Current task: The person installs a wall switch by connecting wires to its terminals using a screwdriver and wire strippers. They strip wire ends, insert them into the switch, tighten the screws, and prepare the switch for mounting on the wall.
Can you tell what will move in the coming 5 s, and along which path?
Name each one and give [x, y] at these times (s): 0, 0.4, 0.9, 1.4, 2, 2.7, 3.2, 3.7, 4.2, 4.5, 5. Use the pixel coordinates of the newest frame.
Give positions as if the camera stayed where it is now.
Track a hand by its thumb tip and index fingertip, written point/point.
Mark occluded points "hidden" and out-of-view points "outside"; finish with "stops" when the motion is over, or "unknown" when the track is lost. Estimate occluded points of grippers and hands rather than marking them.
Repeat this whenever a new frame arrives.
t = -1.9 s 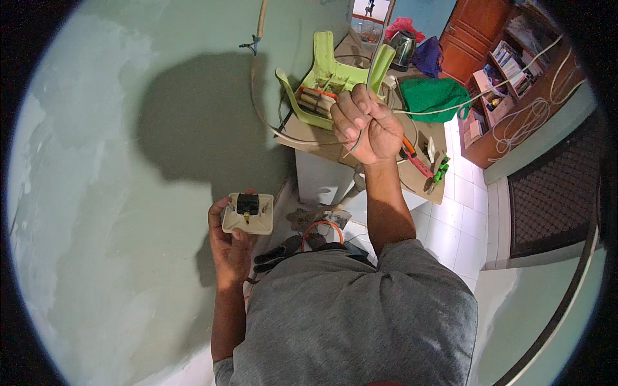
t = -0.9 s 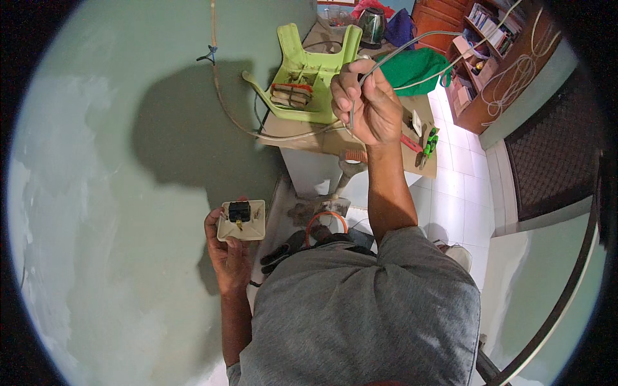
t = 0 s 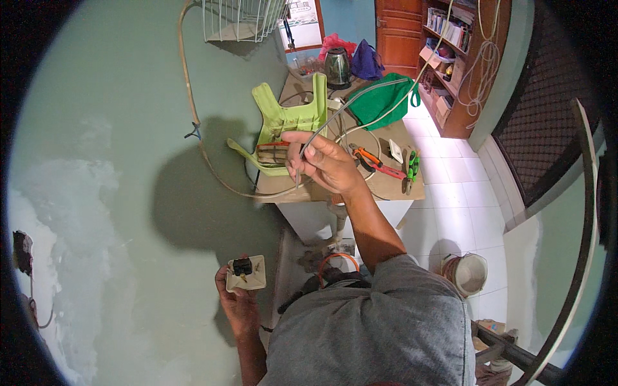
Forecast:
beige square wall switch with black terminal block: [245, 272] [244, 273] [230, 281] [227, 295] [294, 241] [372, 138] [372, 142] [366, 141] stops
gray wire piece: [346, 104] [330, 114] [261, 159] [279, 175] [296, 190] [385, 122] [381, 127] [373, 127] hidden hidden hidden
blue wire with gray paint smears: hidden hidden hidden hidden [347, 169] [347, 169] [347, 169] [347, 169] [347, 169] [340, 154] [312, 137]
left hand: [235, 286]/[228, 265] [236, 288]/[228, 265] [222, 302]/[213, 272] [222, 316]/[206, 291] [296, 261]/[277, 232] [292, 239]/[281, 216] [275, 255]/[264, 238] [274, 258]/[264, 241] [271, 271]/[265, 254] [269, 280]/[260, 263] [267, 259]/[257, 242]
right hand: [311, 149]/[282, 136] [295, 160]/[273, 153] [276, 180]/[267, 183] [249, 242]/[249, 245] [308, 234]/[318, 236] [379, 139]/[385, 141] [384, 150]/[387, 145] [374, 139]/[385, 133] [373, 186]/[379, 186] [378, 174]/[383, 178] [355, 184]/[352, 190]

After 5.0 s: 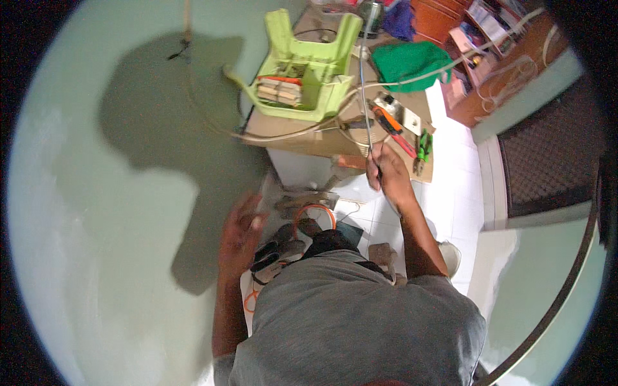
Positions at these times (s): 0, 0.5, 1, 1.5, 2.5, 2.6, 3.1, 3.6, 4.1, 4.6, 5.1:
gray wire piece: hidden hidden [369, 133] hidden hidden hidden [396, 98] hidden hidden hidden hidden
blue wire with gray paint smears: [364, 92] [291, 175] [269, 149] [375, 102] [366, 117] [360, 104] hidden hidden hidden hidden hidden
left hand: [259, 220]/[247, 196] [286, 157]/[281, 137] [270, 160]/[269, 146] [272, 192]/[268, 176] [258, 219]/[254, 210] [256, 220]/[252, 211] [254, 226]/[252, 218] [258, 230]/[257, 221] [258, 236]/[256, 228] stops
right hand: [377, 153]/[371, 158] [324, 210]/[322, 216] [302, 235]/[301, 236] [377, 129]/[378, 137] [364, 150]/[371, 146] [371, 148]/[379, 144] [412, 138]/[415, 138] [382, 124]/[386, 119] [378, 139]/[377, 121] [386, 139]/[391, 138] [381, 137]/[388, 139]

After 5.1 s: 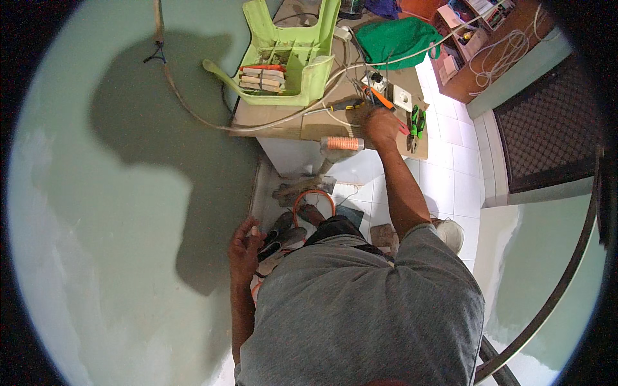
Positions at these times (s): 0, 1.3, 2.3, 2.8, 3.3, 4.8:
blue wire with gray paint smears: hidden [196, 202] [260, 169] [247, 169] [206, 228] [202, 284]
orange-handled cutting pliers: [379, 98] [379, 98] [376, 98] [407, 77] [244, 219] [174, 308]
left hand: [255, 229]/[253, 221] [169, 181]/[189, 156] [247, 178]/[256, 168] [220, 192]/[225, 183] [187, 253]/[190, 244] [178, 320]/[176, 319]
right hand: [370, 116]/[377, 118] [312, 183]/[308, 177] [372, 97]/[386, 96] [417, 83]/[413, 90] [266, 226]/[251, 217] [191, 291]/[172, 282]

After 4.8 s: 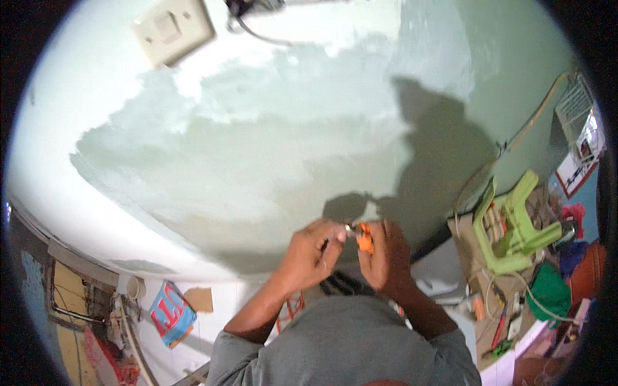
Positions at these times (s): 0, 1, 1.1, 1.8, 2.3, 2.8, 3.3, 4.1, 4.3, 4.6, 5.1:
blue wire with gray paint smears: [328, 241] [327, 244] [326, 244] [326, 240] [326, 262] [321, 271] [309, 255] [334, 268] [333, 273] [345, 235] [292, 204]
orange-handled cutting pliers: [364, 237] [357, 252] [357, 251] [357, 249] [355, 269] [349, 282] [381, 254] [518, 305] hidden hidden hidden
left hand: [338, 239]/[339, 237] [338, 242]/[338, 241] [338, 242]/[337, 240] [337, 242]/[335, 240] [351, 280]/[336, 266] [344, 287]/[323, 283] [329, 258]/[314, 266] [325, 249]/[327, 241] [326, 254]/[330, 248] [346, 244]/[351, 244] [149, 238]/[153, 220]
right hand: [360, 244]/[366, 225] [359, 259]/[363, 234] [359, 259]/[362, 234] [357, 261]/[360, 236] [348, 291]/[347, 272] [344, 308]/[342, 280] [372, 266]/[376, 259] [511, 301]/[518, 302] [499, 307]/[504, 306] [490, 300]/[495, 292] [474, 264]/[478, 263]

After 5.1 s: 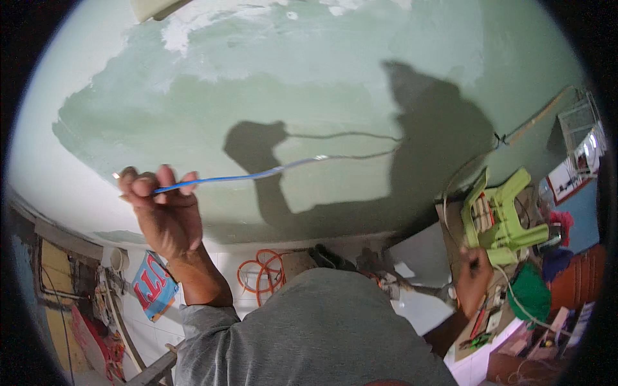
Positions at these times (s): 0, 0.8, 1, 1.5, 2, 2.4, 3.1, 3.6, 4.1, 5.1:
blue wire with gray paint smears: [275, 171] [180, 100] [152, 96] [172, 131] [152, 128] [131, 123] [143, 127] [120, 104] [146, 97] [228, 84]
left hand: [123, 207]/[127, 187] [119, 255]/[119, 245] [124, 265]/[122, 254] [149, 267]/[148, 265] [138, 275]/[122, 273] [101, 286]/[94, 283] [108, 293]/[100, 283] [65, 253]/[69, 252] [107, 288]/[99, 273] [254, 267]/[251, 255]
right hand: [462, 252]/[466, 251] [324, 23]/[315, 13] outside outside outside outside outside outside [226, 5]/[229, 15] [214, 15]/[206, 24]

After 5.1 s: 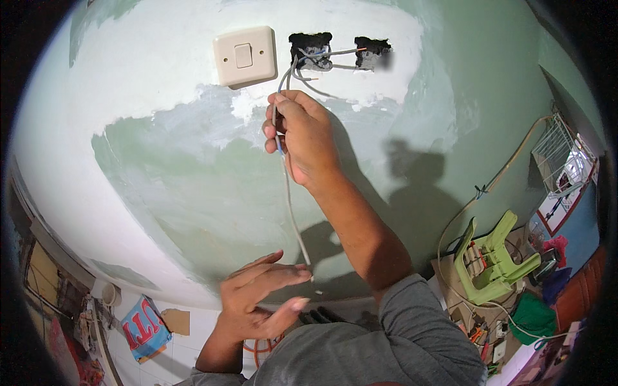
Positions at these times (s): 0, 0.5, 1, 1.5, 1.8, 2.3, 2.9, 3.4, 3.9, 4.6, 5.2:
blue wire with gray paint smears: [282, 154] [305, 172] [276, 158] [284, 163] [284, 162] [297, 161] [306, 159] [305, 157] [266, 216] [288, 226] [284, 190]
left hand: [296, 291]/[295, 281] [310, 189]/[297, 166] [269, 187]/[273, 157] [277, 189]/[281, 163] [276, 187]/[282, 157] [297, 190]/[295, 157] [308, 162]/[293, 136] [310, 159]/[297, 131] [264, 226]/[269, 193] [289, 239]/[290, 206] [283, 198]/[283, 166]
right hand: [279, 99]/[270, 103] [289, 99]/[280, 104] [349, 76]/[345, 69] [339, 71]/[331, 59] [331, 60]/[333, 60] [323, 59]/[327, 55] [316, 60]/[320, 53] [317, 62]/[323, 52] [356, 100]/[345, 74] [354, 136]/[377, 134] [321, 130]/[326, 124]

